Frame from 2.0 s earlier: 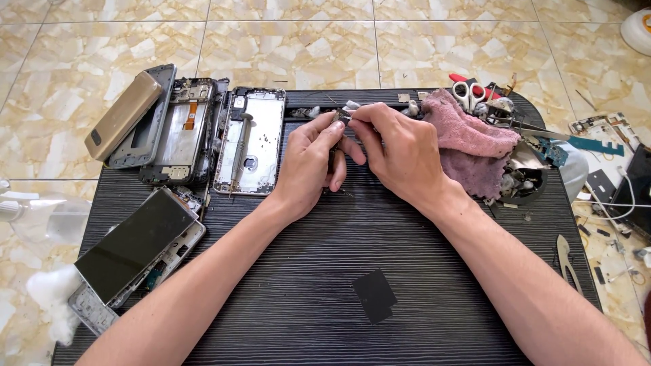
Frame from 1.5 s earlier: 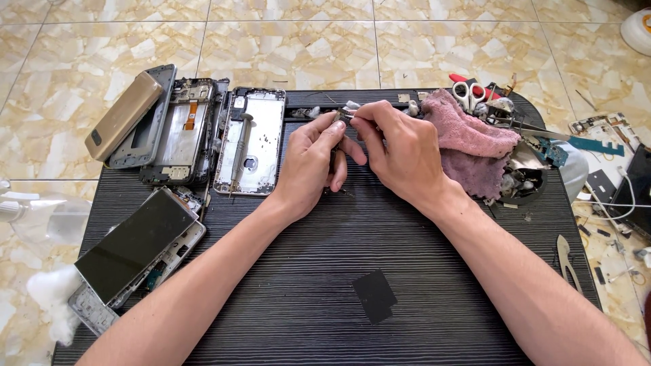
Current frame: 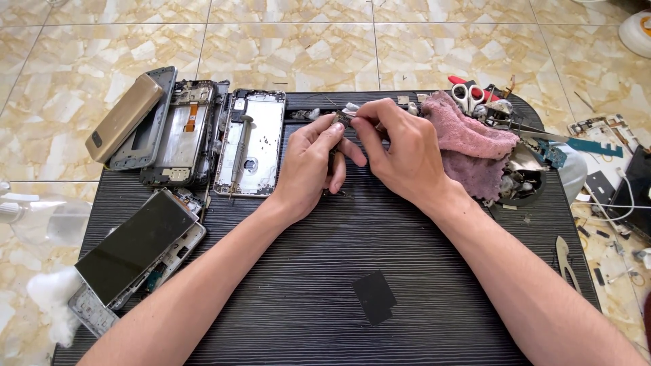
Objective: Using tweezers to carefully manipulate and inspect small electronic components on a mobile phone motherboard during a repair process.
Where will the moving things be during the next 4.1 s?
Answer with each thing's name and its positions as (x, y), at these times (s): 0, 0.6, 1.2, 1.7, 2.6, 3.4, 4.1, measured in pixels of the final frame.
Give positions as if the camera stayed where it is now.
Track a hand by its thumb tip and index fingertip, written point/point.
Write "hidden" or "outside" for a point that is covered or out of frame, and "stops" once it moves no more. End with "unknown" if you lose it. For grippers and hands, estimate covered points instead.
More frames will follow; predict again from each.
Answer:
metal tweezers: (349, 117) (348, 118) (349, 117) (348, 117) (348, 118) (364, 123) (366, 122)

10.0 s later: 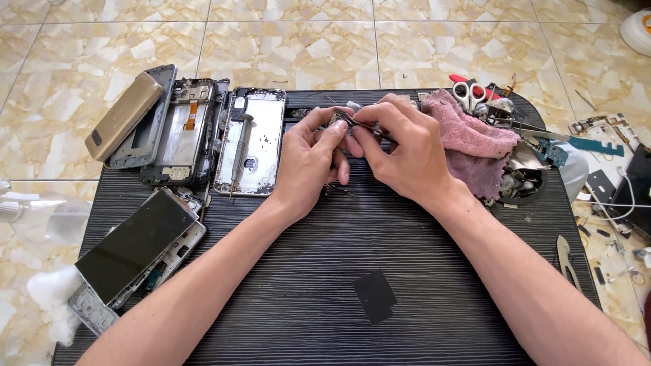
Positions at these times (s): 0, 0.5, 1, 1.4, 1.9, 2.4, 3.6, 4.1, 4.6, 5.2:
metal tweezers: (370, 127) (370, 127) (371, 126) (371, 127) (372, 126) (372, 126) (379, 129) (381, 129) stops
right hand: (352, 123)/(353, 119) (356, 120)/(350, 120) (356, 120)/(351, 117) (356, 120)/(349, 121) (355, 120)/(353, 116) (359, 119)/(352, 121) (358, 122)/(356, 119) (359, 123)/(359, 117) (362, 122)/(363, 115) (368, 123)/(364, 118)

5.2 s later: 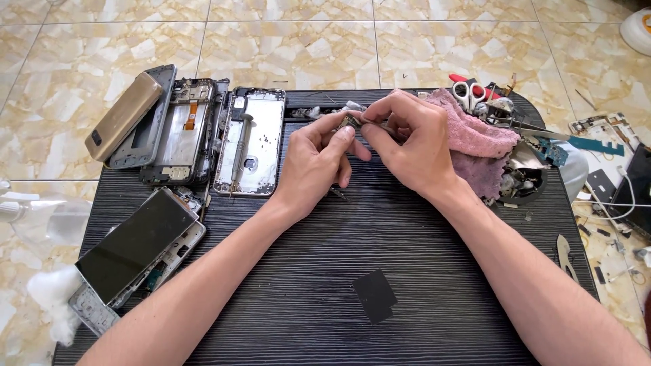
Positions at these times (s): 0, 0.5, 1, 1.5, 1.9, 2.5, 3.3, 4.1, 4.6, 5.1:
metal tweezers: (384, 127) (385, 128) (385, 128) (383, 126) (385, 129) (384, 133) (385, 135) (386, 134) (370, 126) (355, 121)
right hand: (368, 123)/(365, 118) (366, 128)/(363, 120) (364, 125)/(360, 122) (363, 127)/(360, 122) (363, 128)/(359, 121) (365, 127)/(360, 126) (363, 133)/(366, 130) (362, 126)/(369, 131) (363, 121)/(358, 117) (360, 119)/(356, 120)

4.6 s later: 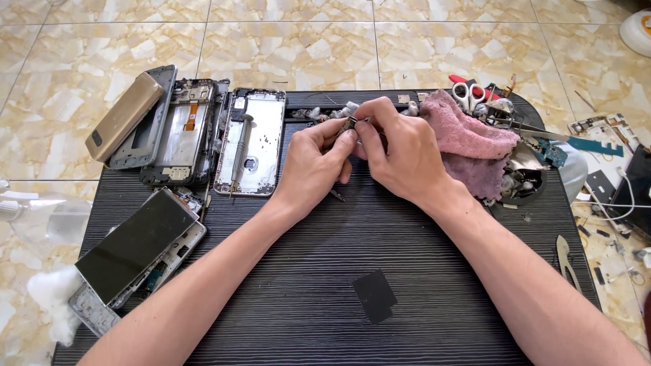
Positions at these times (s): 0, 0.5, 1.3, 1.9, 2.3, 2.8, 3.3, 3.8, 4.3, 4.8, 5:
metal tweezers: (370, 126) (355, 121) (356, 121) (375, 126) (356, 122) (359, 119) (359, 118) (377, 121) (355, 122) (359, 120) (373, 121)

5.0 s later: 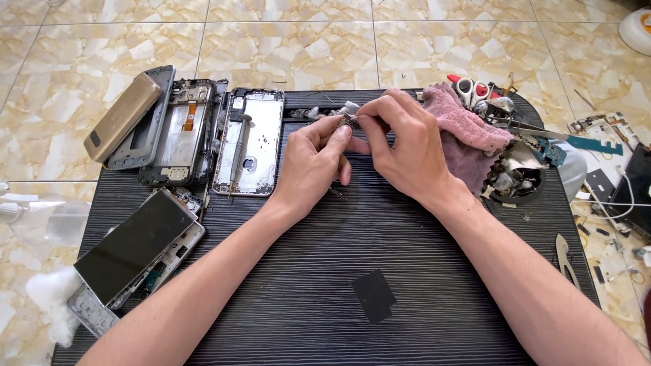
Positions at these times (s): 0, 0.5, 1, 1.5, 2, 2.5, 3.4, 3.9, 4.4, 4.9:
small phone motherboard: (344, 128) (349, 131) (349, 135) (352, 132) (347, 139) (338, 137) (339, 141) (339, 139) (341, 141) (348, 143)
metal tweezers: (372, 119) (379, 118) (379, 115) (385, 111) (384, 117) (431, 99) (407, 93) (406, 95) (407, 92) (413, 98)
left hand: (343, 130)/(356, 116) (350, 133)/(355, 125) (348, 143)/(358, 124) (352, 136)/(352, 120) (365, 144)/(352, 119) (364, 143)/(346, 125) (359, 145)/(351, 128) (358, 143)/(350, 126) (357, 146)/(351, 127) (366, 148)/(359, 131)
right hand: (359, 113)/(359, 118) (372, 112)/(367, 113) (368, 107)/(357, 103) (404, 112)/(373, 104) (377, 122)/(369, 83) (398, 106)/(392, 97) (380, 112)/(379, 100) (375, 116)/(375, 104) (374, 117)/(375, 107) (379, 118)/(379, 108)

